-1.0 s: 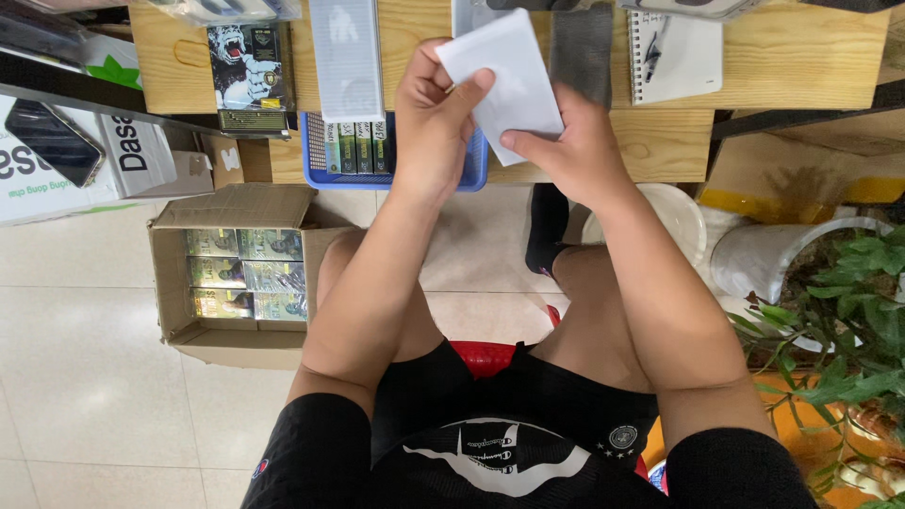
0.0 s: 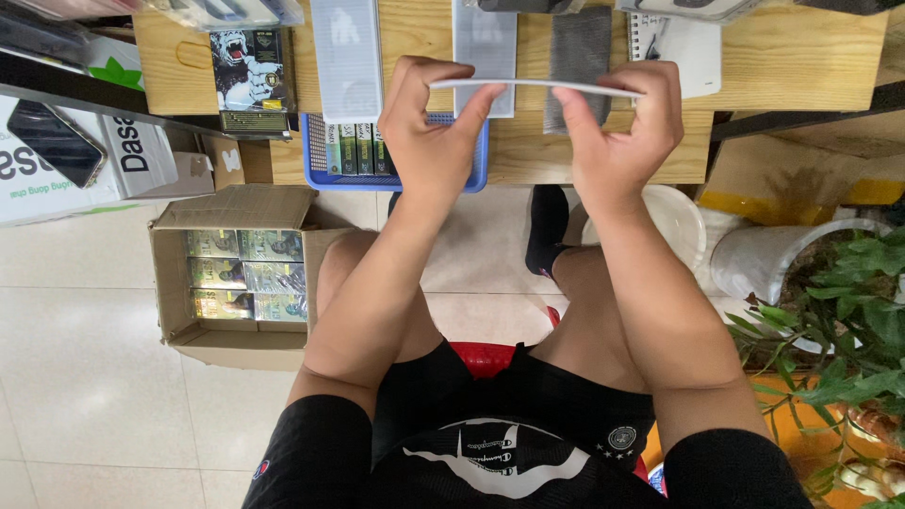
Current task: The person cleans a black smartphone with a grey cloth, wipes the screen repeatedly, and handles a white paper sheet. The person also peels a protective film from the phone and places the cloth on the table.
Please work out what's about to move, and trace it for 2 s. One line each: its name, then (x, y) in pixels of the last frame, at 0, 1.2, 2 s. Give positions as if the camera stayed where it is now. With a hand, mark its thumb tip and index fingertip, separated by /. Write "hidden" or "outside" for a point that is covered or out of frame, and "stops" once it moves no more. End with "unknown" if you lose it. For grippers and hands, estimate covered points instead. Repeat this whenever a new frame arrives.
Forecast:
left hand: (499, 82)/(461, 79) (445, 54)/(457, 52) (514, 87)/(452, 116)
right hand: (558, 79)/(609, 92) (555, 93)/(578, 58) (544, 80)/(609, 95)

